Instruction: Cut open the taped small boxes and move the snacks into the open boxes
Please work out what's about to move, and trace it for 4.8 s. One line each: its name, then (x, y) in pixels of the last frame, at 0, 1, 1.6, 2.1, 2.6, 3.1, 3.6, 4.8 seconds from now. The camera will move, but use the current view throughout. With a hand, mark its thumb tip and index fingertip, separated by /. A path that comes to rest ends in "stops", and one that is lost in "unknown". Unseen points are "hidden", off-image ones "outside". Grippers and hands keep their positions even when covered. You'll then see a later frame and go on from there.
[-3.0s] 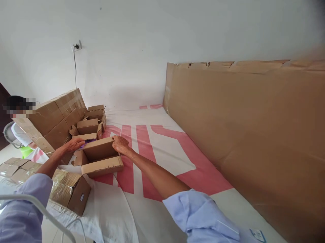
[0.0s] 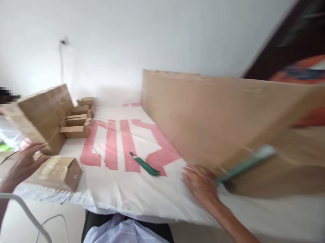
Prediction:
small taped cardboard box: (60, 173) (72, 179) (77, 174) (109, 174) stops
green utility knife: (145, 165) (141, 160) (146, 162) (146, 162) (146, 162) (146, 162) (145, 159) hidden
left hand: (45, 156)/(43, 150) (80, 181)/(74, 171) (59, 181)/(61, 175) (86, 173)/(88, 169) (86, 174)/(89, 170) (90, 174)/(91, 169) (92, 174)/(95, 167) (93, 175)/(96, 167)
right hand: (182, 171)/(177, 171) (140, 162)/(140, 160) (96, 184)/(95, 162) (126, 178)/(124, 168) (127, 178)/(126, 171) (127, 179)/(125, 172) (146, 163)/(147, 163) unknown

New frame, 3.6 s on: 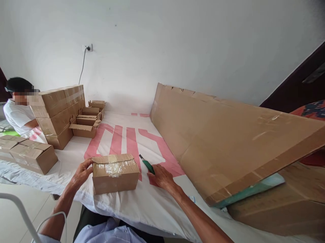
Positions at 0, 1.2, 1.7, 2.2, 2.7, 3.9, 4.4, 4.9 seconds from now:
small taped cardboard box: (115, 173) (115, 174) (115, 174) (115, 174) (115, 174) (117, 171) (110, 170) (109, 169)
green utility knife: (150, 167) hidden (122, 158) (117, 158) (116, 160) (143, 160) stops
left hand: (98, 168)/(102, 163) (99, 170)/(103, 163) (99, 171)/(103, 164) (96, 171)/(102, 164) (95, 173)/(101, 163) (99, 182)/(99, 154) (93, 179)/(95, 152) (92, 174)/(94, 151)

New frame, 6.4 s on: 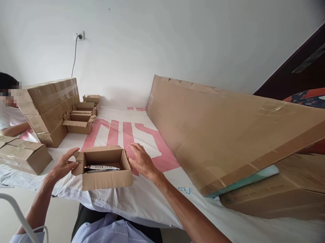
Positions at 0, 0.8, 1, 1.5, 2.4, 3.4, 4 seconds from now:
small taped cardboard box: (105, 168) (106, 169) (105, 168) (106, 168) (107, 169) (107, 171) (109, 174)
white Super Meal snack packets: (102, 168) (102, 168) (99, 168) (99, 167) (102, 167) (103, 164) (110, 154)
left hand: (79, 161)/(81, 148) (85, 164)/(89, 158) (90, 173)/(86, 154) (96, 182)/(89, 151) (97, 184)/(88, 152) (95, 180)/(87, 149) (91, 171)/(87, 149)
right hand: (131, 157)/(126, 148) (109, 170)/(112, 170) (108, 170)/(114, 170) (111, 166)/(113, 170) (106, 163)/(109, 165) (109, 164)/(115, 166) (114, 149)/(119, 152)

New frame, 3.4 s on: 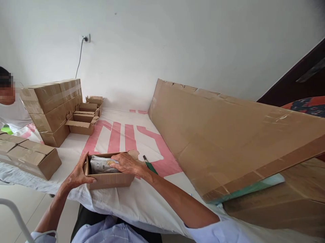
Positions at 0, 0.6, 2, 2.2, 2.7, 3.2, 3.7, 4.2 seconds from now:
white Super Meal snack packets: (105, 165) (113, 155) (108, 143) (109, 139) (106, 136) stops
left hand: (97, 180)/(90, 150) (93, 171)/(89, 150) (96, 146)/(93, 135) (96, 146)/(96, 136) (95, 139)/(95, 129) stops
right hand: (111, 165)/(117, 167) (118, 151)/(122, 154) (124, 140)/(118, 139) (124, 142)/(119, 136) (120, 136)/(115, 134) (118, 134)/(113, 133) (117, 134)/(112, 134) (116, 135)/(111, 133)

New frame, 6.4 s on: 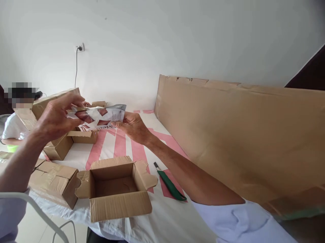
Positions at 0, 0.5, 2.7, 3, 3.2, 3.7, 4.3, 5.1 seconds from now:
small taped cardboard box: (117, 188) (117, 188) (80, 148) (78, 148) (79, 147) (81, 143) (85, 135) (86, 132)
white Super Meal snack packets: (97, 117) (100, 138) hidden hidden hidden hidden hidden hidden
right hand: (110, 123)/(109, 123) (109, 141)/(107, 140) (105, 148)/(105, 145) (91, 165)/(89, 155) (91, 171)/(90, 164) (120, 181)/(118, 184) (127, 181)/(125, 186) (126, 182)/(125, 185)

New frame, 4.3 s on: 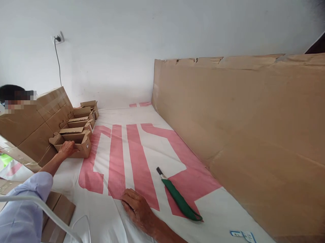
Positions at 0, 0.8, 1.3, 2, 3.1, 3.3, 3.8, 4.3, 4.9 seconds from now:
small taped cardboard box: (73, 144) (72, 142) (65, 152) (57, 163) stops
small taped cardboard box: (56, 216) (56, 216) (56, 216) (35, 222) (96, 230) (103, 228) (110, 223) stops
green utility knife: (178, 197) (178, 197) (168, 198) (170, 198) (122, 233) (126, 227) (135, 218) stops
left hand: (77, 150)/(74, 147) (69, 154)/(70, 141) (51, 165)/(54, 154) (22, 211)/(26, 203) (51, 242)/(57, 225) outside/(63, 229) outside/(71, 232) (68, 241)/(73, 225) outside/(76, 222)
right hand: (124, 200)/(123, 207) (123, 199)/(123, 205) (162, 193)/(159, 189) (172, 198)/(171, 191) (127, 222)/(128, 214) (128, 217)/(128, 206) (136, 211)/(135, 200) stops

